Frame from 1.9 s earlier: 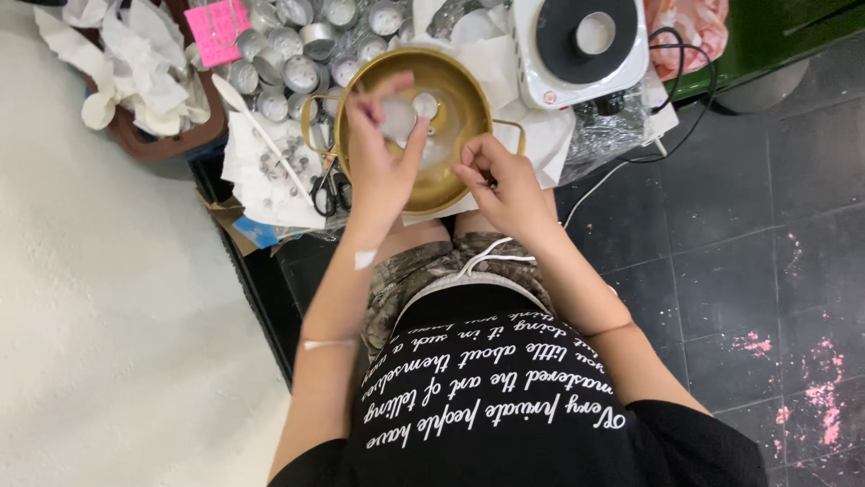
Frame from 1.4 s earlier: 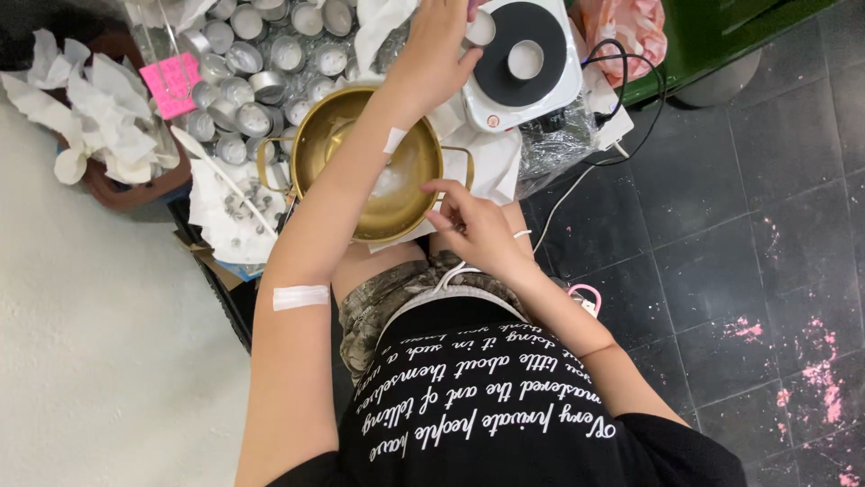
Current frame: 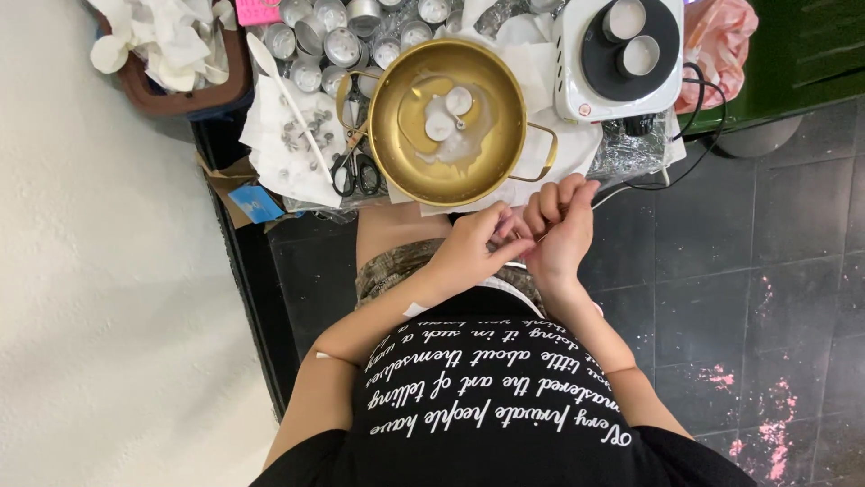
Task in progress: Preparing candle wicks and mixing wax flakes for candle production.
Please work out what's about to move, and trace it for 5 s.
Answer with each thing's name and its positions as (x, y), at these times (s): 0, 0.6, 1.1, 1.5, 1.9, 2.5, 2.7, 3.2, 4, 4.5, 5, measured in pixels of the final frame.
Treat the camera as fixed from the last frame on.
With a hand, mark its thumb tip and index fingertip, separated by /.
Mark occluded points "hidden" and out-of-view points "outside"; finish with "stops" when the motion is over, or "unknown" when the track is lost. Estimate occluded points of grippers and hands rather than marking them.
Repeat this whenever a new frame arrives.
pink tweezers: (506, 225) (493, 203) (427, 187) (424, 175) (416, 170) (398, 175) (397, 176) (397, 177) (397, 179) (356, 166) (286, 162)
metal tweezers: hidden hidden hidden hidden (503, 154) (478, 115) (479, 113) (481, 114) (491, 123) (477, 116) (313, 109)
thin tool with pink tip: hidden hidden (543, 158) (531, 171) stops
small metal wick tab: (461, 124) (461, 124) (461, 124) (461, 124) (461, 124) (461, 124) (461, 124) (462, 121) (466, 126) (439, 128) (289, 121)
left hand: (531, 247)/(501, 228) (517, 224)/(492, 219) (427, 193)/(439, 193) (424, 187)/(433, 177) (419, 184)/(421, 168) (401, 184)/(404, 169) (402, 184)/(404, 169) (402, 184)/(402, 170) (403, 182)/(402, 170) (361, 182)/(359, 168) (292, 168)/(286, 156)
right hand: (597, 180)/(565, 206) (565, 197)/(558, 192) (540, 173)/(546, 155) (608, 185)/(602, 157) (504, 163)/(498, 133) (482, 122)/(489, 116) (485, 122)/(494, 112) (487, 118)/(493, 114) (492, 126)/(497, 120) (472, 119)/(474, 108) (323, 113)/(323, 105)

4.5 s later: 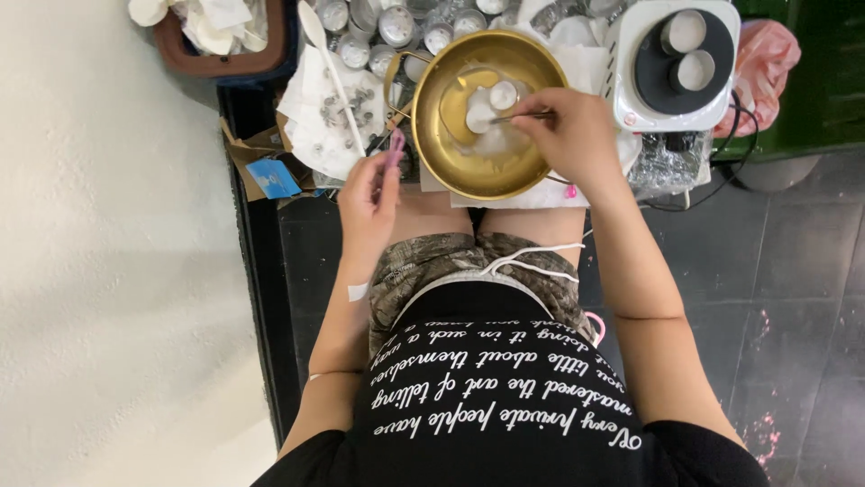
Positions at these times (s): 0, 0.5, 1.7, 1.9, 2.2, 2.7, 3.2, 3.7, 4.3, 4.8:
pink tweezers: (393, 152) (323, 139) (300, 145) (297, 144) (288, 140) (273, 128) (254, 113) (279, 103) (270, 70) (283, 18)
metal tweezers: (522, 116) (359, 89) (325, 105) (325, 105) (320, 74) (455, 90) (485, 129) (500, 153) (507, 164) (506, 175)
white plastic spoon: (331, 70) (331, 70) (331, 70) (331, 70) (331, 70) (324, 69) (303, 57) (318, 48) (312, 26) outside
small metal wick tab: (492, 122) (339, 97) (309, 111) (312, 114) hidden hidden hidden hidden hidden hidden
left hand: (396, 168)/(396, 154) (328, 145)/(323, 133) (303, 145)/(298, 136) (298, 147)/(293, 140) (296, 148)/(293, 153) (350, 145)/(323, 146) (312, 118)/(282, 135) (320, 115)/(295, 124) (316, 90)/(289, 86) (337, 48)/(298, 30)
right hand: (517, 119)/(520, 109) (367, 94)/(370, 86) (330, 108)/(328, 99) (330, 110)/(327, 96) (328, 79)/(335, 71) (461, 103)/(467, 98) (490, 142)/(492, 137) (502, 164)/(506, 161) (511, 173)/(513, 166) (511, 186)/(514, 177)

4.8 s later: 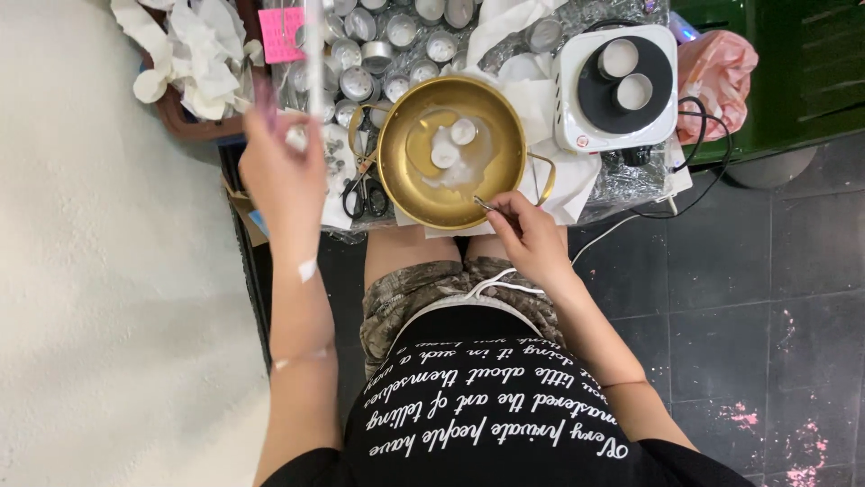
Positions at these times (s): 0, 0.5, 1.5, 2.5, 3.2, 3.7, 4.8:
pink tweezers: (265, 103) (295, 127) hidden (299, 162) (279, 24) (287, 61) (331, 139)
metal tweezers: (485, 206) (497, 215) (448, 229) (446, 215) hidden hidden (571, 191)
white plastic spoon: (315, 57) (350, 65) (362, 199) (354, 132) stops
left hand: (314, 119)/(279, 110) (325, 137)/(301, 139) (377, 263)/(362, 271) (323, 169)/(307, 172) (326, 73)/(290, 46) (331, 91)/(288, 58) (362, 142)/(347, 143)
right hand: (490, 216)/(493, 207) (500, 225)/(502, 218) (443, 229)/(455, 221) (429, 224)/(449, 209) (354, 55)/(355, 11) (384, 41)/(402, 2) (543, 182)/(563, 193)

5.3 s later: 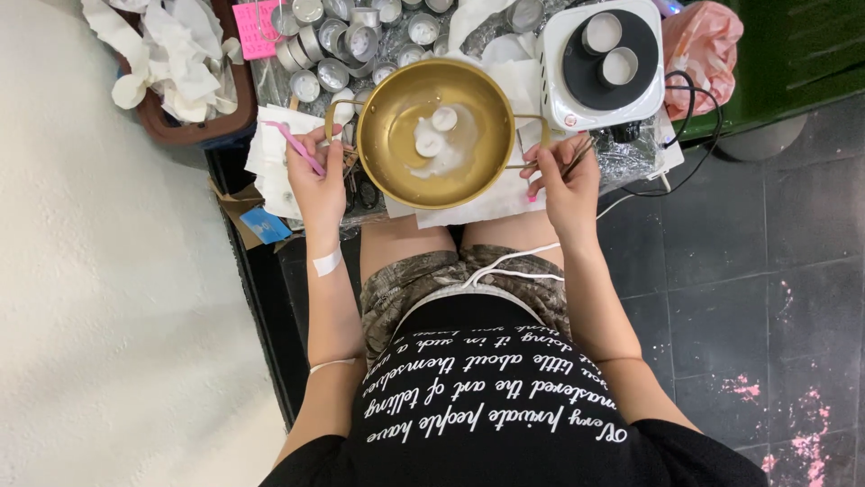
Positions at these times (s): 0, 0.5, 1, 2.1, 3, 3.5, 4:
pink tweezers: (300, 149) (302, 158) (312, 155) (340, 173) (367, 165) stops
metal tweezers: (576, 158) (566, 174) (553, 174) (535, 179) (350, 210) (335, 185) (333, 152)
thin tool with pink tip: (530, 189) (530, 189) (530, 189) (530, 175) (414, 173) (357, 172) (357, 172)
left hand: (335, 142)/(317, 147) (340, 155)/(322, 155) (348, 153)/(329, 150) (346, 189)/(329, 175) (366, 220)/(351, 202) (349, 188)/(353, 190) (342, 156)/(332, 146)
right hand: (545, 150)/(562, 156) (553, 170)/(568, 174) (550, 179)/(555, 168) (532, 186)/(546, 186) (369, 234)/(360, 213) (377, 253)/(371, 208) (545, 212)/(538, 203)

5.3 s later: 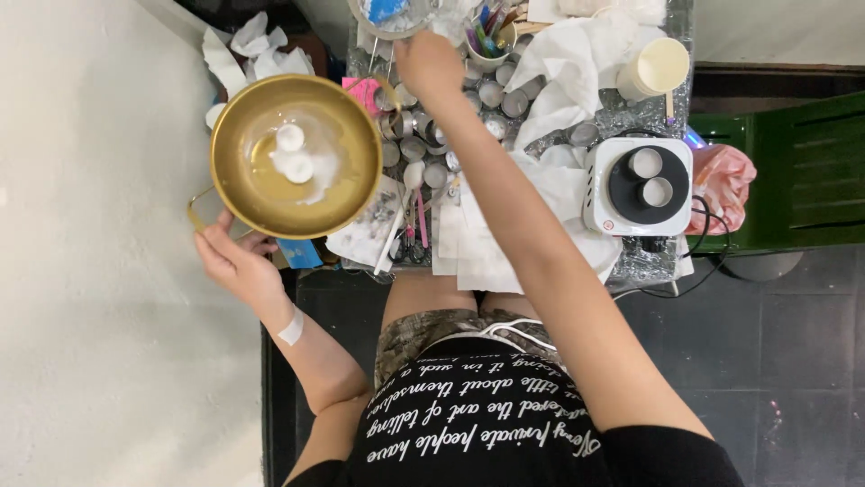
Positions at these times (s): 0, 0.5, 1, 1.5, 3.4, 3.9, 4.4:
gold two-handled pot: (296, 157) (286, 145) (301, 138) (340, 36) (434, 38) hidden hidden
metal strainer with wax flakes: (392, 11) (395, 4) (386, 21) (541, 135) (516, 232) stops
blue silicone spatula: (388, 8) (388, 8) (450, 47) (562, 118) (615, 213) (615, 213) (543, 203)
white paper cup: (657, 68) (657, 68) (657, 68) (657, 68) hidden (526, 269) (460, 289)
left hand: (211, 224)/(228, 217) (209, 228)/(220, 216) (212, 213)/(231, 203) (249, 64)/(256, 56) (422, 207)/(401, 177) (537, 296)/(520, 239) (485, 314)/(458, 262)
right hand: (395, 45)/(414, 53) (401, 26)/(408, 25) (416, 35)/(415, 45) (590, 202)/(585, 210) unknown

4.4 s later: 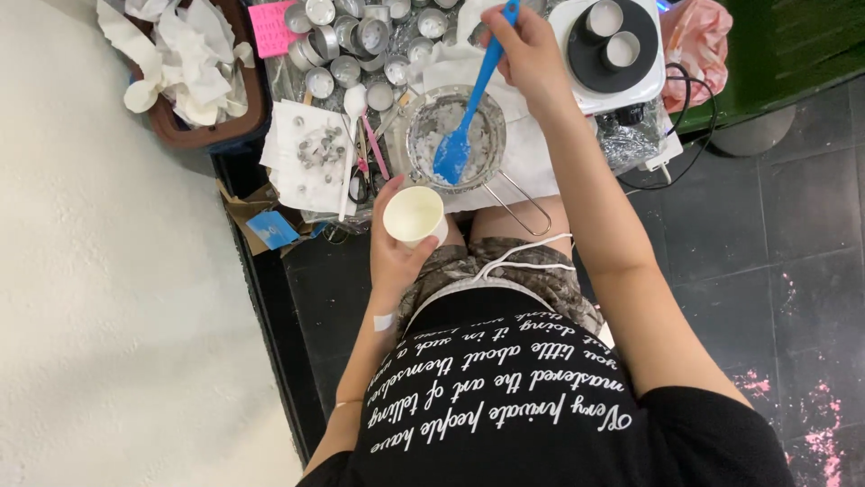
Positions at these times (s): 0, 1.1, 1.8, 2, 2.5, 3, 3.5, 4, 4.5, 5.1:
blue silicone spatula: (474, 100) (457, 58) (486, 102) (495, 111) (515, 125) (528, 134) (497, 169) (484, 119) (479, 117) (514, 120)
white paper cup: (415, 216) (415, 215) (420, 213) (412, 213) (415, 208) (400, 198) (438, 169) (395, 180) (396, 178) (406, 176)
left hand: (437, 236)/(400, 186) (428, 230)/(407, 186) (433, 224)/(411, 187) (424, 221)/(406, 186) (427, 218)/(408, 182) (423, 209)/(382, 163) (465, 191)/(418, 136) (415, 194)/(383, 151) (413, 192)/(389, 150) (422, 189)/(400, 146)
right hand: (495, 25)/(498, 17) outside/(495, 3) (512, 88)/(512, 88) (541, 116)/(537, 105) (574, 102)/(565, 105) (617, 121)/(599, 121) (583, 242)/(582, 218) (537, 150)/(535, 135) (536, 127)/(530, 118) (577, 99)/(564, 102)

